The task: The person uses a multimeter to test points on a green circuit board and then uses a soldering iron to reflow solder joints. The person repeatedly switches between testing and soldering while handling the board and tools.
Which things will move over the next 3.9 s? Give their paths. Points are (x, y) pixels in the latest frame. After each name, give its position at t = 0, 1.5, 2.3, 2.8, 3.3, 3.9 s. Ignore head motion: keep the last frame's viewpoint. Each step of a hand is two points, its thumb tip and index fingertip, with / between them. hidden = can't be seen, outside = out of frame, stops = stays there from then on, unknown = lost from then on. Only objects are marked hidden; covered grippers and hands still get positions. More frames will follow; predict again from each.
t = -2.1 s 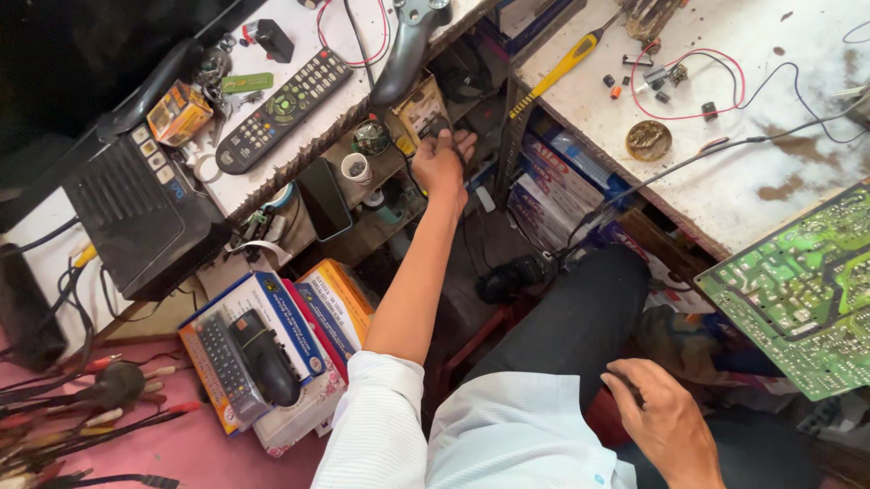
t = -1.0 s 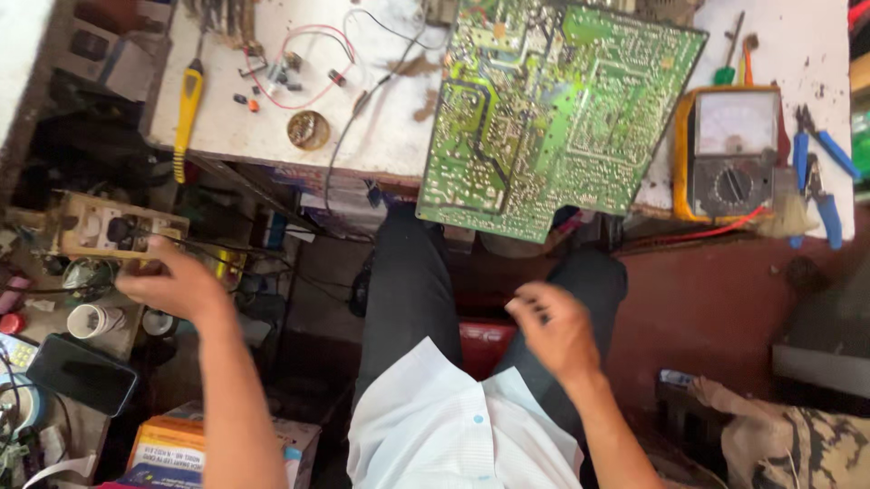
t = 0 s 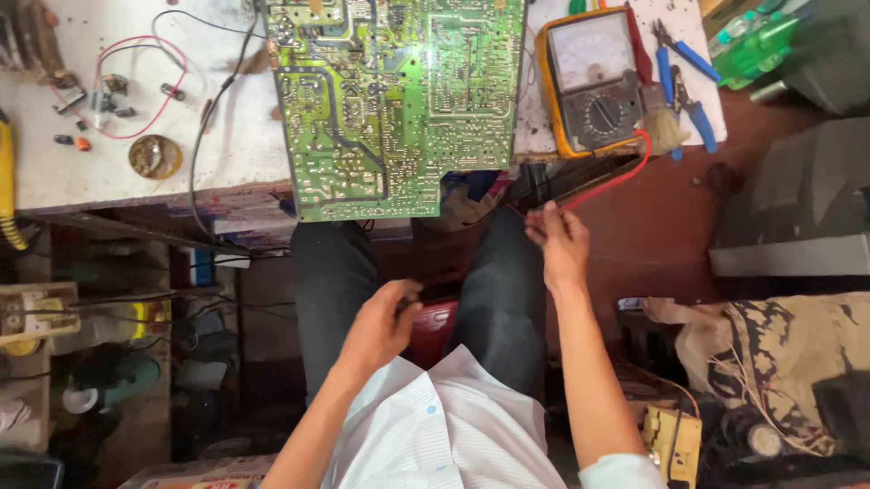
red multimeter probe with lead: (544, 215) (387, 290) (418, 252) (406, 244) (404, 242) (423, 248)
left hand: (417, 306)/(417, 280) (435, 323)/(429, 317) (382, 258)/(389, 243) (375, 231)/(387, 227) stops
right hand: (549, 205)/(537, 212) (537, 252)/(539, 237) (405, 250)/(409, 239) (394, 245)/(397, 237) (392, 242)/(395, 244) (413, 249)/(418, 242)

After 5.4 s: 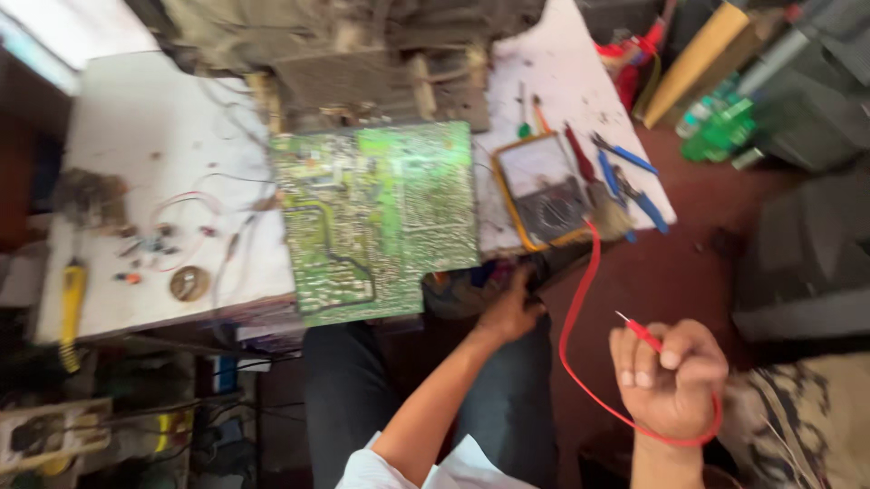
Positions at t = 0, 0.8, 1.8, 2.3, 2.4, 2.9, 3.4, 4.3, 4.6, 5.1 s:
red multimeter probe with lead: (650, 340) (478, 329) (479, 301) (459, 257) (444, 251) (397, 233) (378, 230) stops
black multimeter probe with lead: (533, 281) (438, 352) (200, 275) (277, 199) (276, 195) (277, 185) (279, 186) (279, 187) (255, 215) (299, 253)
left hand: (544, 306)/(535, 269) (429, 365)/(428, 362) (211, 279)/(201, 269) (286, 199)/(278, 192) (288, 192)/(278, 184) (283, 182)/(279, 177) (285, 186)/(282, 179) (287, 188)/(282, 182) (271, 217)/(257, 210) (305, 256)/(294, 240)
right hand: (713, 369)/(661, 364) (473, 359)/(462, 332) (440, 322)/(437, 281) (429, 241)/(429, 234) (420, 240)/(414, 230) (384, 231)/(387, 222) (363, 226)/(364, 217) (365, 231)/(365, 221) (358, 227)/(358, 217) (356, 227)/(356, 218)

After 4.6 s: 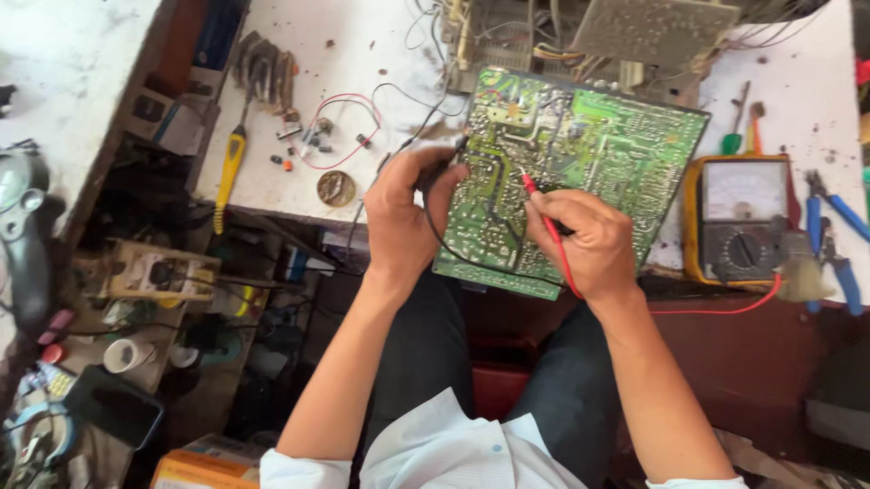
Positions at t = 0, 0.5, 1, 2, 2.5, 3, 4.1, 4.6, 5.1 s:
red multimeter probe with lead: (546, 219) (546, 218) (544, 220) (557, 228) (521, 270) (506, 264) (527, 233) (550, 231) (553, 223)
black multimeter probe with lead: (444, 162) (469, 216) (480, 202) (497, 205) (442, 262) (442, 253) (445, 253) (446, 259) (452, 255)
left hand: (459, 170)/(449, 156) (472, 221)/(471, 202) (481, 218)/(484, 187) (489, 214)/(497, 191) (448, 267)/(443, 252) (446, 262)/(444, 245) (448, 261)/(447, 245) (461, 258)/(454, 239) (459, 256)/(456, 237)
right hand: (530, 210)/(537, 199) (528, 208)/(535, 201) (529, 212)/(534, 200) (540, 216)/(546, 212) (513, 266)/(515, 257) (492, 266)/(495, 256) (513, 230)/(521, 225) (534, 216)/(546, 216) (536, 214)/(547, 211)

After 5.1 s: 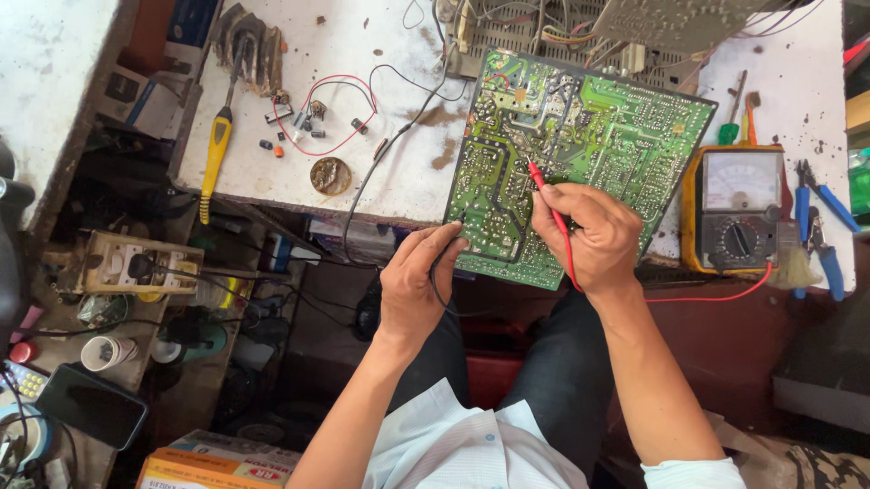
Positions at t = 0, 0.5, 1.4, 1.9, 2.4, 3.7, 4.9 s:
red multimeter probe with lead: (553, 208) (549, 201) (547, 200) (549, 197) (544, 193) (529, 182) (521, 179)
right hand: (536, 198)/(549, 195) (532, 194)/(544, 187) (530, 194)/(542, 186) (532, 194)/(544, 184) (528, 192)/(540, 182) (511, 183)/(522, 170) (504, 178)/(511, 166)

